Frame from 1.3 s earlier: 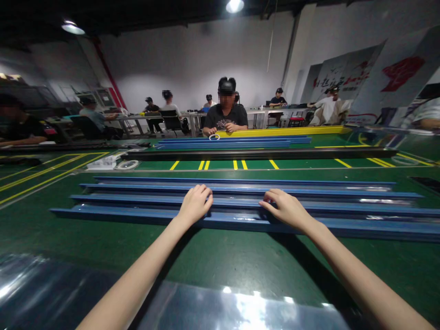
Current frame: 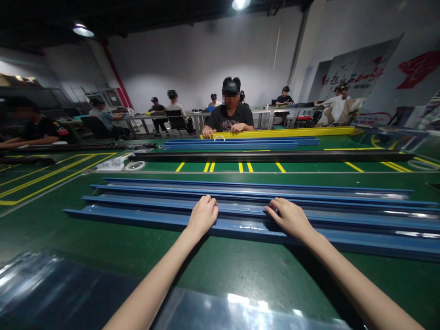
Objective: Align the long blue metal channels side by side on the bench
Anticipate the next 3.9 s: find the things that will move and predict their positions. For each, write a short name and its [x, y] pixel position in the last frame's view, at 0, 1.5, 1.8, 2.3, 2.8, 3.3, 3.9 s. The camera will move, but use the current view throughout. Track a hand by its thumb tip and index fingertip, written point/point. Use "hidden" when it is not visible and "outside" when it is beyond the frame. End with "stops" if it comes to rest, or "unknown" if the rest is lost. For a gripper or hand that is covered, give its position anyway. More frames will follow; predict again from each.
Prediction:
long blue metal channel: [246, 191] [244, 188] [246, 179] [254, 191] [249, 245] [246, 264] [242, 257]
left hand: [214, 205]/[217, 209] [217, 188]/[218, 190] [216, 180]/[217, 182] [216, 187]/[215, 190] [203, 235]/[202, 239] [200, 252]/[201, 257] [200, 247]/[200, 250]
right hand: [267, 206]/[271, 212] [268, 191]/[269, 191] [270, 181]/[271, 182] [293, 193]/[297, 195] [295, 248]/[297, 253] [293, 264]/[294, 270] [283, 260]/[285, 262]

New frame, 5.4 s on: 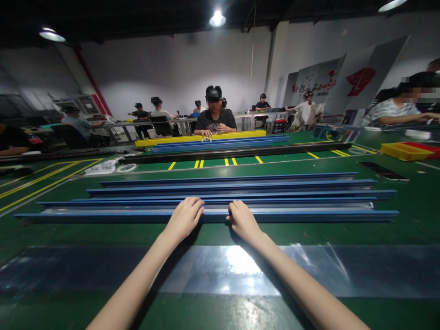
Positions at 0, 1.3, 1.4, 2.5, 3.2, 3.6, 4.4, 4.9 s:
long blue metal channel: [210, 212] [184, 215] [181, 216] [166, 216] [168, 219] [170, 222] [174, 225] [173, 221]
left hand: [202, 208]/[204, 205] [205, 206]/[206, 206] [208, 206]/[209, 205] [232, 204]/[230, 207] [232, 206]/[230, 209] [232, 206]/[230, 210] [248, 213]/[243, 208] [247, 210]/[242, 205]
right hand: [231, 216]/[229, 216] [285, 204]/[286, 208] [282, 204]/[284, 207] [254, 205]/[257, 206] [253, 209]/[257, 211] [255, 209]/[258, 213] [265, 220]/[262, 213] [276, 250]/[280, 242]

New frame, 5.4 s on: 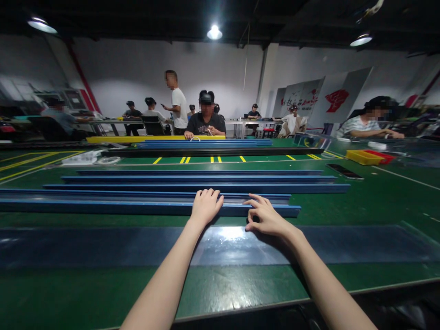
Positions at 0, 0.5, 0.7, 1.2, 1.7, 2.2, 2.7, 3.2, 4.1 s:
clear plastic film strip: [206, 246] [207, 236] [207, 228] [201, 218] [198, 206] [195, 202] [194, 199] [193, 201] [191, 200]
left hand: [222, 197]/[219, 195] [222, 197]/[219, 194] [222, 197]/[219, 194] [229, 199]/[227, 194] [228, 199]/[226, 199] [238, 204]/[233, 205] [236, 206]/[237, 197] [222, 201]/[228, 196] [215, 202]/[224, 196]
right hand: [245, 230]/[251, 226] [247, 213]/[245, 216] [249, 207]/[250, 210] [256, 195]/[256, 199] [263, 188]/[264, 193] [281, 189]/[283, 193] [278, 186]/[278, 188] [261, 193]/[263, 198] [257, 194]/[257, 197]

